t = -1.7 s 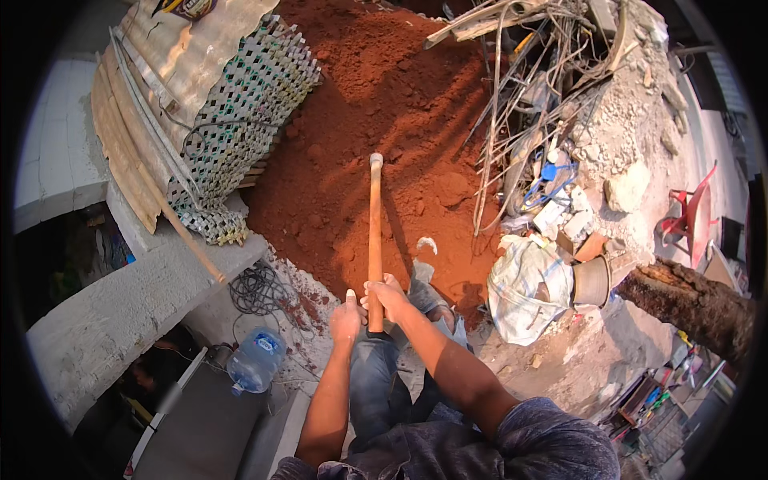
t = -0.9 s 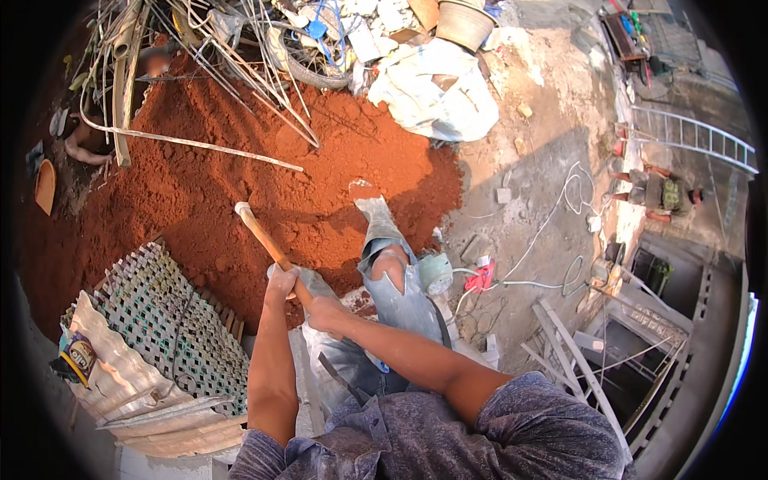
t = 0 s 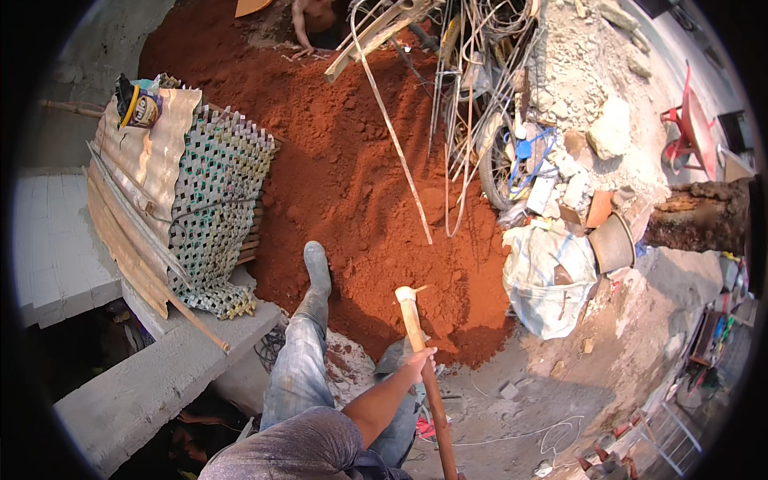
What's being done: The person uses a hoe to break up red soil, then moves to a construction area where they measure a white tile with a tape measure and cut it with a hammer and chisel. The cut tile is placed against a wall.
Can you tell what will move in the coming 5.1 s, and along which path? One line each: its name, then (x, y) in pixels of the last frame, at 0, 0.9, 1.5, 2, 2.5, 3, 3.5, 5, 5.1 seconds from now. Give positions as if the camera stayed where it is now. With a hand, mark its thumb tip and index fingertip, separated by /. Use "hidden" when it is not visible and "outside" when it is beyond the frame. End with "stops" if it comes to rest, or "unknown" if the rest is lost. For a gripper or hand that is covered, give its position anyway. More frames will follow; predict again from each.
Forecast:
hoe with wooden handle: (422, 358) (358, 197) (429, 362) (306, 162) (358, 273) (426, 384) (297, 128) (347, 270) (339, 245)
left hand: (436, 348)/(432, 353) (375, 208)/(368, 212) (445, 363)/(439, 367) (312, 124)/(285, 114) (375, 284)/(372, 288) (441, 379)/(436, 383) (305, 119)/(279, 106) (360, 270)/(356, 273) (351, 241)/(348, 245)
right hand: outside/(454, 477) (374, 295)/(386, 291) outside (326, 266)/(336, 263) (377, 380)/(386, 375) outside (326, 248)/(335, 246) (386, 415)/(396, 412) (380, 388)/(390, 385)

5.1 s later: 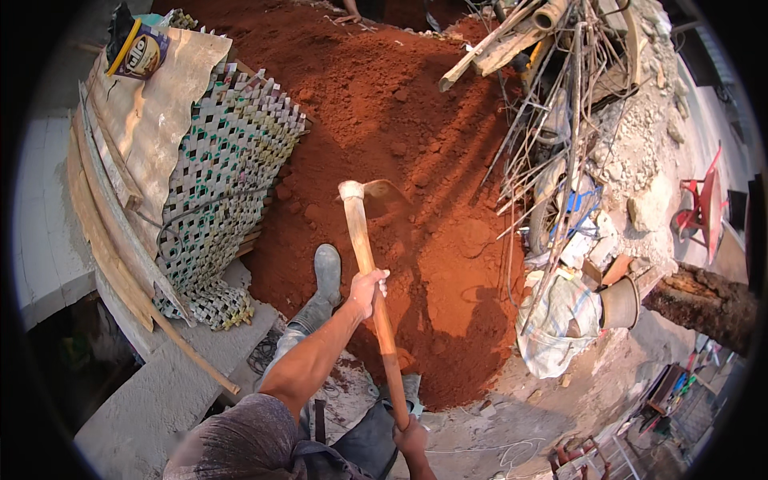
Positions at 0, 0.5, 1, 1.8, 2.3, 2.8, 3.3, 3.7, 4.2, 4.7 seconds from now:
hoe with wooden handle: (366, 266) (409, 132) (437, 287) (407, 282) (458, 288) (454, 415) (382, 141) (385, 247) (429, 370) (413, 320)
left hand: (385, 269)/(380, 271) (413, 156)/(396, 136) (448, 315)/(430, 306) (427, 290)/(415, 288) (465, 297)/(456, 298) (469, 441)/(464, 444) (395, 170)/(380, 169) (389, 263)/(376, 258) (443, 367)/(439, 372) (437, 328)/(427, 329)
right hand: (394, 421)/(404, 418) (382, 226)/(388, 227) (444, 400)/(454, 393) (411, 441)/(424, 438) (459, 408)/(467, 403) outside (361, 270)/(375, 271) (371, 366)/(380, 365) outside (419, 479)/(428, 475)

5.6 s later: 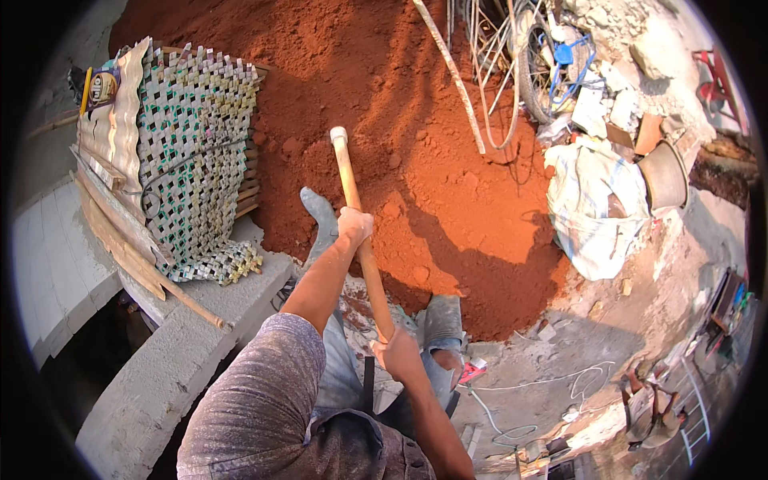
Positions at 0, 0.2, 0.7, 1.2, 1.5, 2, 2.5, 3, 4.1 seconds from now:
hoe with wooden handle: (353, 204) (416, 256) (463, 300) (323, 39) (335, 85) (431, 223) (496, 360) (360, 96) (477, 315)
left hand: (373, 222)/(364, 223) (426, 257)/(421, 262) (482, 302)/(476, 306) (339, 55)/(315, 38) (361, 111)/(333, 91) (460, 262)/(440, 237) (509, 355)/(505, 360) (389, 112)/(358, 101) (497, 312)/(491, 315)
right hand: (381, 348)/(397, 336) (448, 401)/(464, 389) (477, 465)/(485, 463) (327, 119)/(338, 118) (360, 181)/(371, 177) (463, 341)/(475, 338) outside (391, 246)/(405, 243) (504, 467)/(515, 464)

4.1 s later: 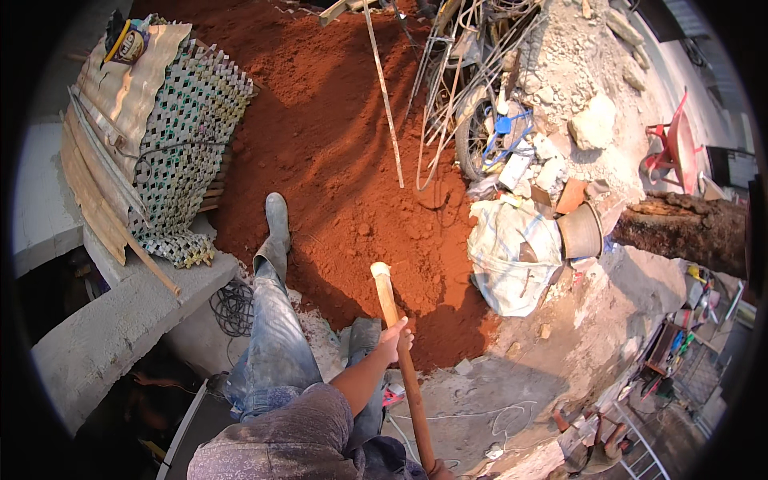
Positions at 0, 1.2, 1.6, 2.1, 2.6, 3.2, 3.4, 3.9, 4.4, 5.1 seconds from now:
hoe with wooden handle: (395, 326) (349, 197) (377, 288) (405, 320) (338, 109) (324, 200) (349, 261) (421, 341) (344, 223) (325, 140)
left hand: (413, 327)/(408, 331) (350, 211)/(345, 214) (391, 295)/(391, 301) (425, 349)/(419, 355) (340, 137)/(330, 122) (329, 222)/(318, 218) (352, 273)/(347, 274) (434, 346)/(428, 349) (365, 224)/(358, 224) (331, 161)/(318, 154)
right hand: (416, 468)/(427, 468) (327, 317)/(340, 316) (402, 415)/(415, 409) (426, 456)/(434, 452) (303, 198)/(303, 201) (297, 301)/(303, 301) (334, 356)/(340, 355) outside/(436, 479) (361, 373)/(369, 371) (311, 237)/(321, 237)

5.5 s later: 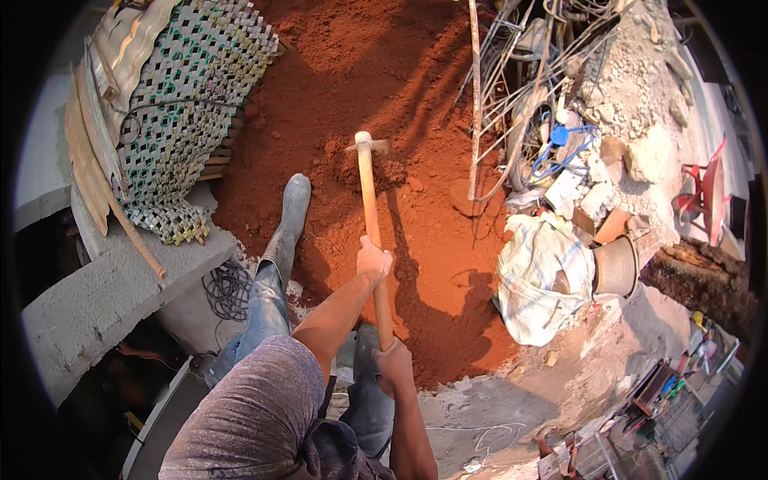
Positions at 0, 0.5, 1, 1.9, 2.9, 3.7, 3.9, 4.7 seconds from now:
hoe with wooden handle: (371, 222) (412, 355) (372, 223) (409, 162) (392, 320) (349, 171) (365, 241) (422, 353)
left hand: (387, 256)/(369, 249) (426, 347)/(421, 354) (391, 230)/(381, 230) (411, 201)/(393, 183) (413, 335)/(404, 338) (352, 204)/(334, 165) (371, 269)/(348, 235) (427, 307)/(420, 308)
right hand: (374, 355)/(387, 349) outside (358, 403)/(372, 398) (380, 270)/(392, 272) outside/(380, 479) (318, 290)/(334, 291) (355, 360)/(368, 356) (387, 471)/(396, 464)

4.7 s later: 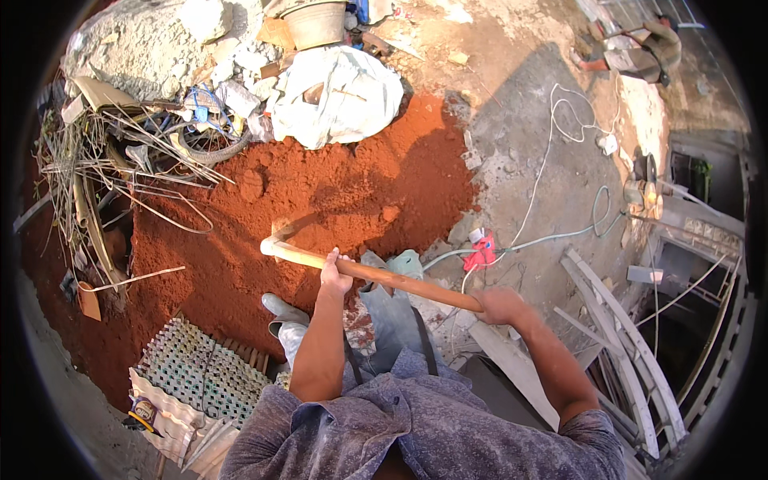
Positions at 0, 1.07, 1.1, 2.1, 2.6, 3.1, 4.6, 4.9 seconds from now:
hoe with wooden handle: (354, 269) (211, 374) (208, 377) (269, 362) (281, 360) (187, 401) (87, 317) (98, 319)
left hand: (335, 250)/(335, 256) (193, 327)/(195, 325) (191, 326)/(194, 327) (244, 337)/(242, 340) (264, 305)/(270, 304) (203, 334)/(205, 323) (281, 373)/(287, 368) (283, 337)/(285, 331)
right hand: (477, 317)/(476, 304) (400, 355)/(409, 353) (398, 352)/(407, 350) (481, 255)/(482, 256) (391, 243)/(383, 225) (230, 370)/(231, 363) (89, 281)/(92, 281) (98, 290)/(104, 286)

